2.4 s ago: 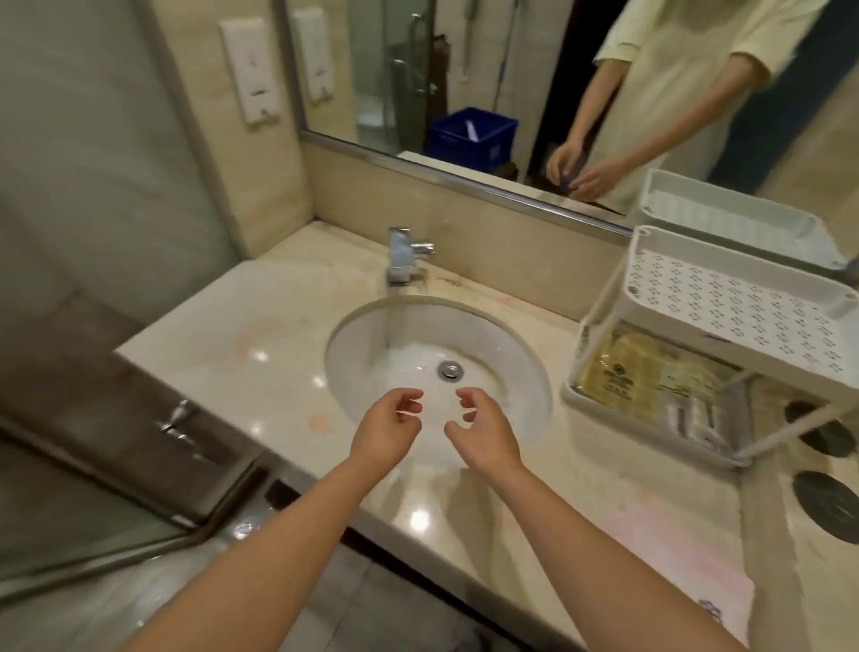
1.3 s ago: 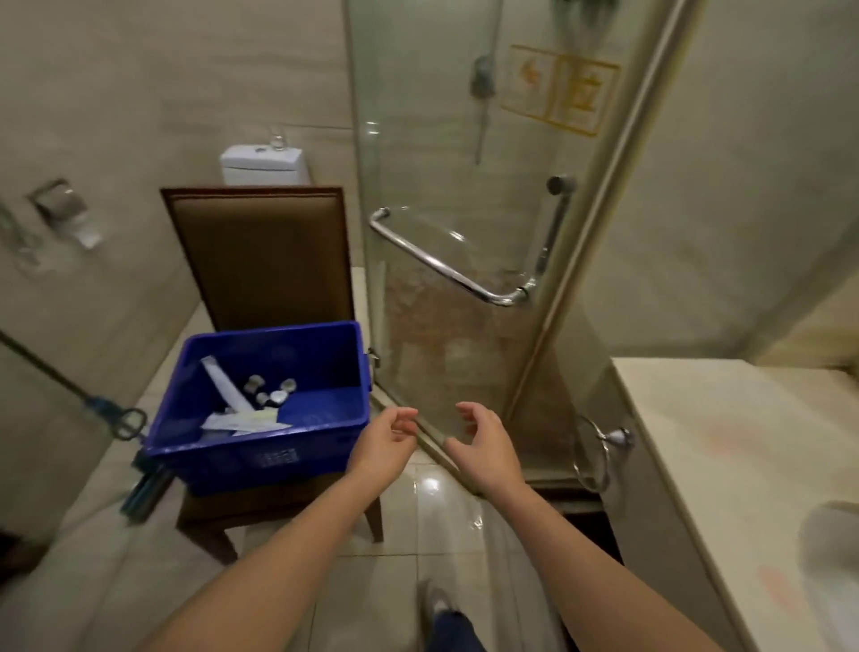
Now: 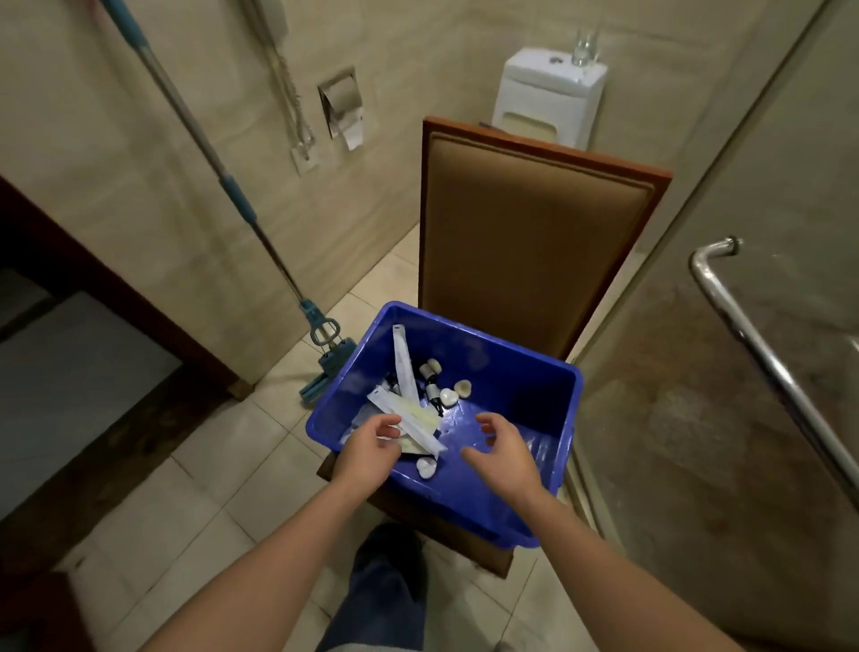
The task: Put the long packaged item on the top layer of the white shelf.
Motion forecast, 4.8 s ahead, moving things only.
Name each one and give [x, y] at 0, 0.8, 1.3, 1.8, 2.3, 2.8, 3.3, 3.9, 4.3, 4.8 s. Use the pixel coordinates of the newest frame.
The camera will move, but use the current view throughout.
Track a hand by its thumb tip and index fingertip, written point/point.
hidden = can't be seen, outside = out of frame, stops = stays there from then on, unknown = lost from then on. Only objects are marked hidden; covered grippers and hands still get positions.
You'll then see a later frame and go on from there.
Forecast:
long white packet: [407, 419] [407, 419] [397, 408] [414, 397] [450, 375] [497, 363] [565, 385] outside hidden hidden
long white packet: hidden [390, 423] [394, 428] [401, 425] [414, 396] [436, 364] [488, 353] [597, 630] outside hidden
left hand: [394, 445]/[400, 421] [383, 439]/[383, 417] [379, 442]/[388, 416] [399, 441]/[387, 425] [409, 411]/[399, 404] [434, 364]/[440, 368] [484, 352]/[495, 354] [625, 633]/outside outside unknown
right hand: [462, 447]/[476, 414] [419, 423]/[433, 408] [421, 441]/[424, 422] [430, 422]/[430, 421] [454, 396]/[453, 399] [496, 379]/[495, 380] [558, 396]/[558, 393] outside outside unknown

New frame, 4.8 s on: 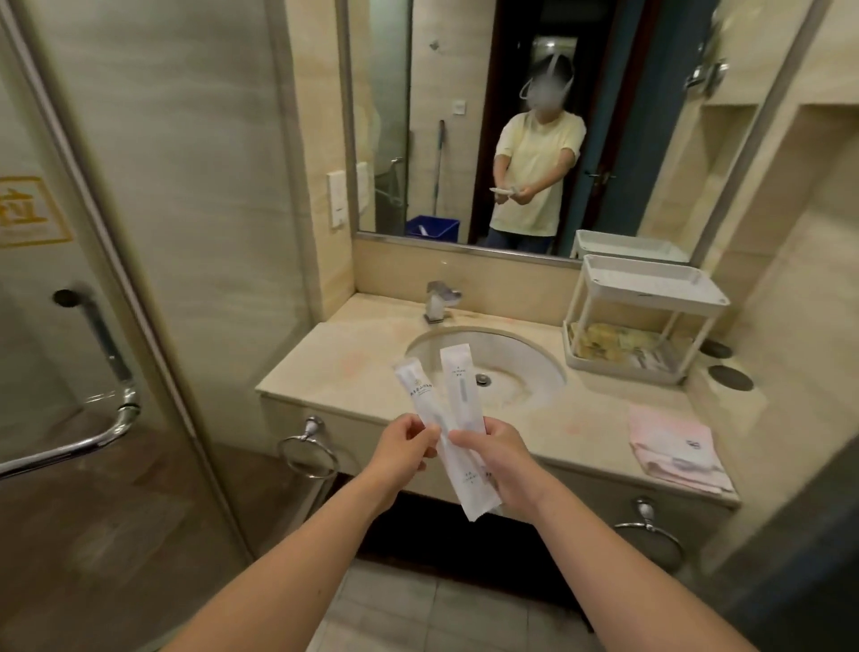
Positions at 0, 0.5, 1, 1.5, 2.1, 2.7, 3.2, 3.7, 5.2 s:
long white packet: [463, 406] [577, 343] [617, 272] [638, 255] [645, 260] [656, 268] [656, 268] [656, 268] hidden
long white packet: [446, 441] [551, 376] [574, 306] [598, 268] [641, 246] [639, 256] [663, 232] [656, 229] [636, 291]
left hand: [435, 428]/[434, 434] [553, 350]/[558, 356] [595, 285]/[599, 297] [619, 279]/[616, 274] [636, 268]/[640, 258] [641, 270]/[635, 258] [675, 225]/[673, 229] [668, 216]/[667, 218] [629, 279]/[630, 269]
right hand: [448, 432]/[448, 428] [562, 370]/[556, 365] [617, 286]/[614, 282] [635, 274]/[644, 271] [660, 268]/[646, 270] [664, 271]/[651, 274] [679, 234]/[669, 236] [657, 234]/[666, 231] [658, 284]/[639, 279]

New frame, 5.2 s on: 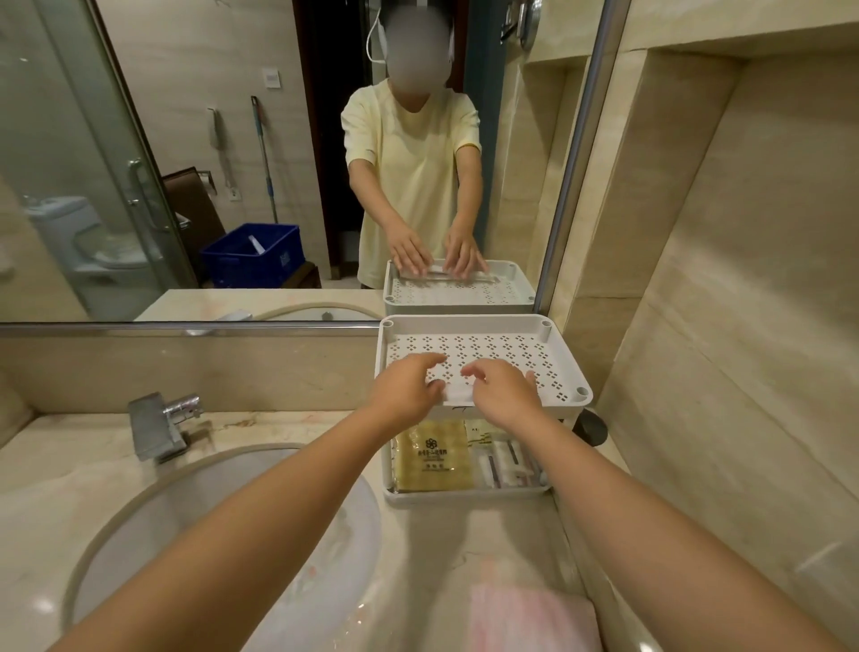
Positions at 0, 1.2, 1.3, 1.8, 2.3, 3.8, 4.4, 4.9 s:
left hand: [441, 377]/[444, 353] outside outside unknown
right hand: [486, 379]/[461, 367] outside outside unknown

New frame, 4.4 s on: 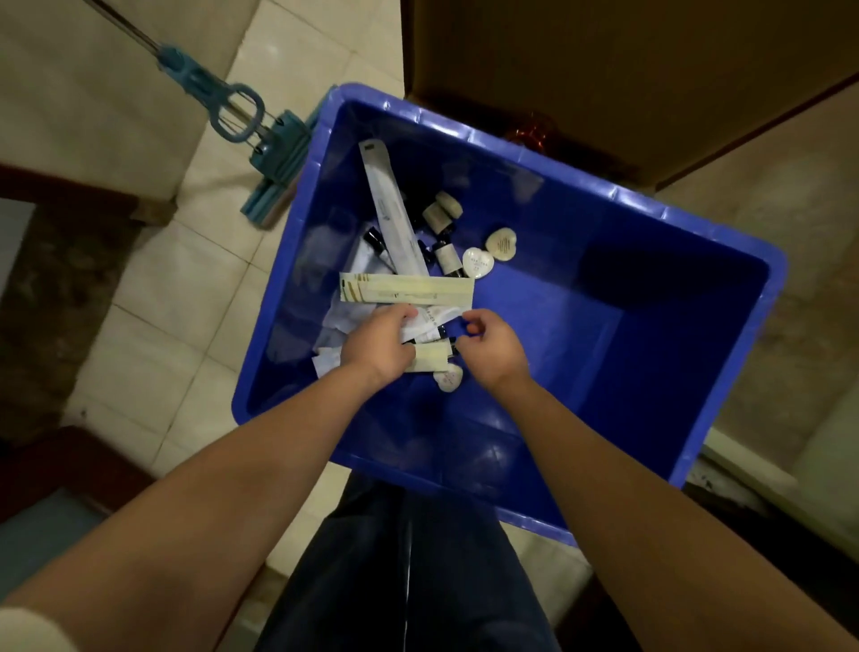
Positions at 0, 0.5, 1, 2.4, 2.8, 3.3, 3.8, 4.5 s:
wide long white packet: [417, 327] [407, 308] [375, 290] [359, 405] outside hidden hidden outside
narrow long white packet: [393, 215] [393, 215] [391, 208] [487, 475] outside hidden hidden outside
left hand: [408, 346]/[410, 310] [397, 326]/[409, 327] [383, 289]/[387, 301] [402, 344]/[427, 372] outside unknown
right hand: [464, 338]/[464, 315] [486, 285]/[473, 287] [410, 238]/[412, 208] [482, 482]/[513, 457] outside unknown

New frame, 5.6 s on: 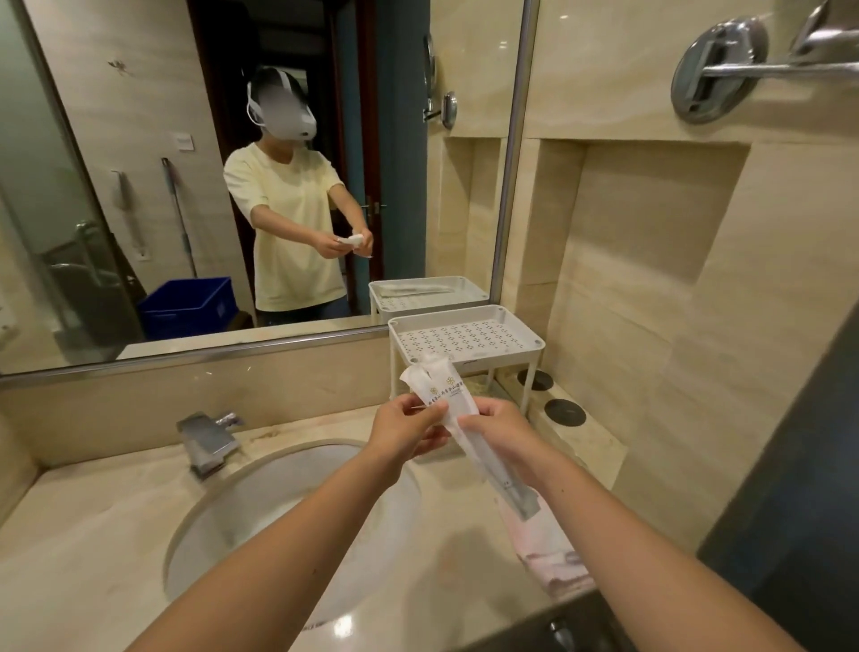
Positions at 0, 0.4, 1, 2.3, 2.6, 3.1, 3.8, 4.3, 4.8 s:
wide long white packet: [454, 422] [452, 322] [467, 345] [472, 349] [472, 349] hidden hidden hidden hidden
narrow long white packet: [476, 433] [467, 324] [453, 334] [470, 339] [470, 339] hidden hidden hidden hidden
left hand: [444, 406]/[441, 404] [434, 315]/[417, 308] [430, 330]/[428, 316] [353, 372]/[349, 353] [257, 445]/[252, 420] outside unknown
right hand: [460, 423]/[441, 409] [467, 325]/[448, 319] [458, 338]/[456, 341] [379, 354]/[361, 338] [295, 420]/[272, 399] outside unknown

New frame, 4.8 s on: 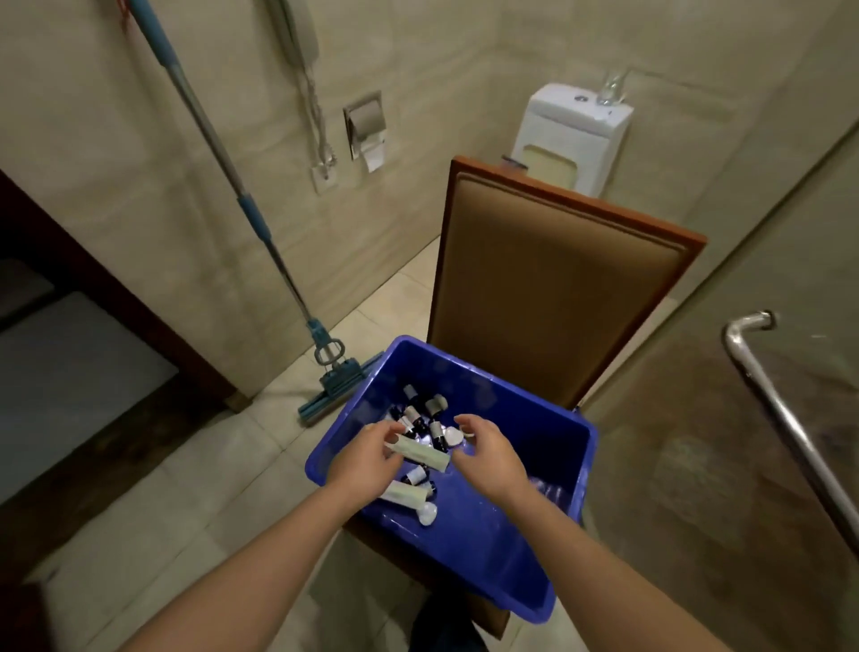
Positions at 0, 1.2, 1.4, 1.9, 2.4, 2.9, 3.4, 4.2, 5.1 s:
pale yellow striped packet: [419, 452] [419, 452] [401, 444] [400, 452] [430, 424] [482, 428] [507, 426] [572, 565] hidden
pale yellow striped packet: [401, 495] [390, 500] [386, 504] [390, 503] [407, 474] [429, 438] [460, 387] [516, 486] outside
left hand: [400, 449]/[406, 423] [385, 481]/[394, 476] [386, 481]/[391, 479] [388, 482]/[392, 484] [399, 460]/[407, 454] [412, 430]/[412, 435] [454, 397]/[452, 413] [544, 482]/[546, 509] outside
right hand: [456, 448]/[456, 413] [424, 475]/[421, 463] [421, 455]/[420, 443] [427, 451]/[419, 454] [458, 439]/[451, 433] [467, 426]/[469, 431] [505, 422]/[494, 422] [566, 563]/[547, 554] unknown

